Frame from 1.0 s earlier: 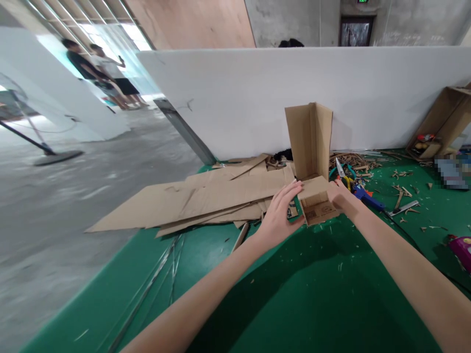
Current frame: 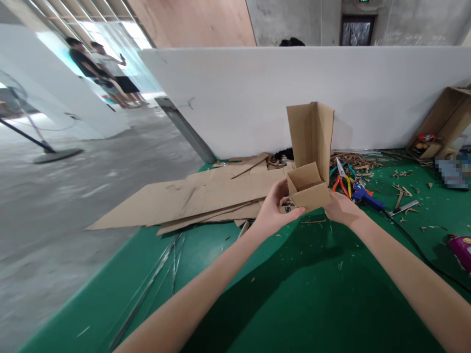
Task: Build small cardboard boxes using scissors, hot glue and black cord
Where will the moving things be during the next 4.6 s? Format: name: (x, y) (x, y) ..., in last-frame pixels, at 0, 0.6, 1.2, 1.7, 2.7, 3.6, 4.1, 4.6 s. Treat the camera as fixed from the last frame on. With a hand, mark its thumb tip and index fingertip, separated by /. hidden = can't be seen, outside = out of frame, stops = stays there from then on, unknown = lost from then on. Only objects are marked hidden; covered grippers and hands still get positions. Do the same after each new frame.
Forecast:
small open cardboard box: (308, 188) (307, 188) (307, 189) (310, 192) (312, 196) (303, 191) (300, 194) (301, 197)
scissors with orange and yellow handles: (342, 179) (342, 179) (342, 179) (342, 179) (343, 181) (366, 198) (360, 203) (357, 206)
left hand: (306, 208)/(294, 178) (302, 206)/(295, 181) (302, 205)/(296, 181) (303, 210)/(298, 183) (304, 212)/(300, 185) (287, 201)/(289, 177) (284, 204)/(287, 180) (285, 204)/(290, 183)
right hand: (326, 206)/(318, 205) (317, 216)/(318, 206) (350, 204)/(343, 200) (358, 199)/(362, 192) (347, 189)/(352, 184) (358, 209)/(359, 193) (355, 218)/(356, 195) (353, 221)/(353, 197)

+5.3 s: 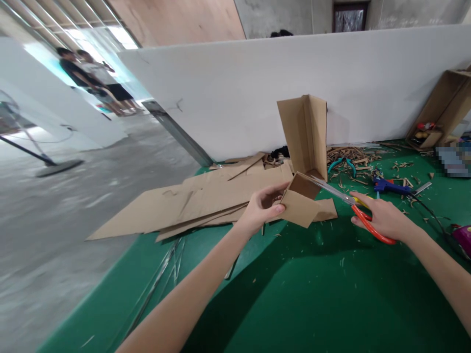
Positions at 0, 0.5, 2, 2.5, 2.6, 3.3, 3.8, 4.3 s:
small open cardboard box: (301, 200) (301, 202) (302, 203) (300, 203) (300, 203) (302, 207) (307, 210) (309, 212)
left hand: (284, 207)/(289, 184) (286, 210)/(293, 187) (288, 209)/(293, 187) (282, 208)/(290, 191) (283, 208)/(292, 191) (288, 210)/(297, 194) (292, 214)/(300, 196) (294, 215)/(301, 196)
right hand: (351, 218)/(350, 194) (352, 218)/(351, 201) (351, 217)/(355, 203) (350, 219)/(355, 208) (350, 220)/(353, 208) (350, 220)/(355, 210) (349, 221)/(355, 211) (348, 227)/(355, 212)

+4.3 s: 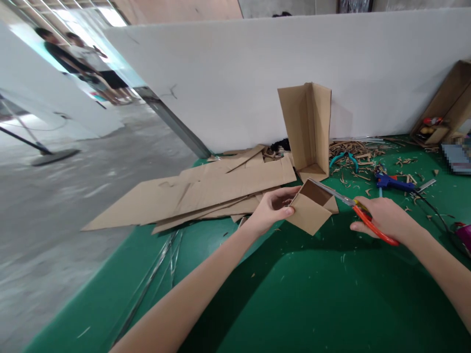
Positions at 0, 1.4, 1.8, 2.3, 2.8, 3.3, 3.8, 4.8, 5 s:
small open cardboard box: (311, 207) (317, 200) (304, 190) (303, 191) (303, 190) (304, 190) (306, 192) stops
scissors with orange and yellow handles: (354, 205) (365, 194) (369, 195) (360, 205) (360, 202) (358, 203) (358, 205) (354, 207) (354, 208)
left hand: (295, 210)/(302, 190) (304, 218)/(305, 182) (296, 208)/(291, 171) (290, 204)/(289, 177) (291, 200)/(290, 179) (291, 201)/(290, 179) (293, 204)/(292, 182) stops
right hand: (350, 223)/(357, 208) (357, 204)/(363, 194) (359, 216)/(362, 182) (354, 224)/(354, 195) (356, 221)/(354, 197) (356, 221)/(354, 199) (354, 221)/(354, 201) (352, 231)/(350, 203) (350, 228)/(352, 207)

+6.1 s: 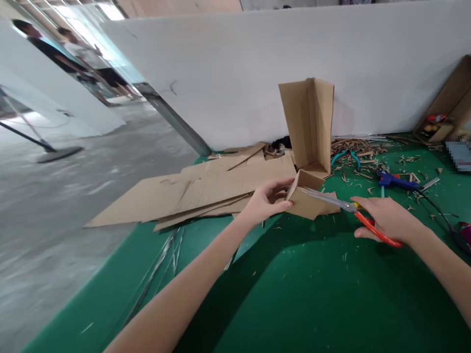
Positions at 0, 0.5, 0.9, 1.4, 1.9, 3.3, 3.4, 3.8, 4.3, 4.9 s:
small open cardboard box: (307, 196) (308, 196) (308, 198) (309, 199) (308, 196) (313, 202) (312, 201) (304, 191) (304, 182) (308, 188)
scissors with orange and yellow handles: (354, 208) (354, 209) (354, 209) (354, 209) (355, 208) (357, 209) (360, 205) (381, 181) (357, 168) (353, 168)
left hand: (294, 203)/(295, 181) (296, 205)/(297, 182) (296, 205)/(297, 183) (297, 207)/(298, 184) (295, 203)/(296, 182) (299, 209)/(301, 186) (300, 208)/(300, 186) (301, 207)/(289, 168) (297, 202)/(278, 164) (297, 205)/(293, 172)
right hand: (352, 234)/(351, 200) (352, 225)/(356, 209) (351, 225)/(356, 211) (352, 232)/(354, 209) (354, 233)/(352, 204) (351, 221)/(357, 209) (353, 217)/(359, 205) (368, 186)/(372, 190) (355, 178)/(358, 174) (352, 182)/(349, 173)

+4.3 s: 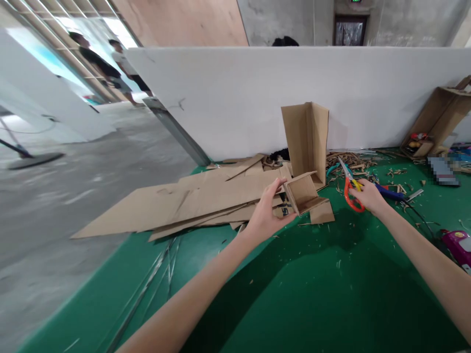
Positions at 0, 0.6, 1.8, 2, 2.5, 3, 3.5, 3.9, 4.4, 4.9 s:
small open cardboard box: (302, 193) (306, 199) (312, 202) (309, 203) (308, 204) (310, 204) (312, 210) (315, 212) (319, 215) (320, 216)
small flat cardboard panel: (322, 212) (322, 212) (337, 199) (335, 201) (337, 202) (340, 201) (346, 193) (348, 207) (343, 214) (343, 214)
left hand: (295, 211)/(281, 177) (295, 214)/(293, 184) (305, 222)/(303, 191) (304, 221)/(302, 189) (303, 222)/(301, 190) (302, 222)/(302, 192) (303, 224)/(306, 198) (306, 230)/(308, 200) (311, 232)/(310, 202) (310, 232)/(310, 200)
right hand: (349, 189)/(352, 186) (345, 193)/(343, 184) (342, 216)/(340, 195) (342, 218)/(340, 197) (344, 219)/(340, 198) (346, 217)/(345, 199) (358, 196)/(347, 194) (352, 206)/(347, 196) (344, 206)/(342, 200) (341, 206)/(339, 201)

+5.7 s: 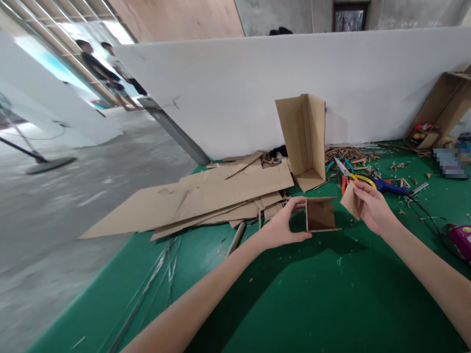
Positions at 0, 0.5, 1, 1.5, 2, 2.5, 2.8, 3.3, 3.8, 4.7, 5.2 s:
small open cardboard box: (321, 215) (323, 215) (325, 220) (330, 221) (328, 223) (329, 228) (317, 204) stops
small flat cardboard panel: (351, 200) (342, 206) (338, 210) (337, 209) (336, 211) (337, 213) (338, 210) (326, 199) (309, 189) (293, 178) (292, 151)
scissors with orange and yellow handles: (350, 176) (350, 176) (350, 176) (350, 176) (350, 176) (350, 176) (350, 176) (350, 176) (348, 178) (354, 188) (345, 192)
left hand: (313, 236)/(309, 201) (320, 237)/(309, 206) (321, 242)/(312, 204) (327, 232)/(314, 192) (329, 228)/(318, 188) (329, 229)/(321, 190) (323, 215)/(317, 190) (320, 201)/(317, 199) (304, 188)/(303, 187) (297, 180)/(293, 174) (296, 156)/(290, 150)
right hand: (354, 187)/(353, 185) (347, 197)/(353, 198) (344, 202)/(352, 201) (343, 203)/(352, 203) (342, 205)/(349, 205) (345, 208)/(351, 206) (348, 204)/(356, 204) (343, 203)/(347, 203) (357, 186)/(358, 184) (340, 203)/(345, 194) (343, 213)/(339, 182)

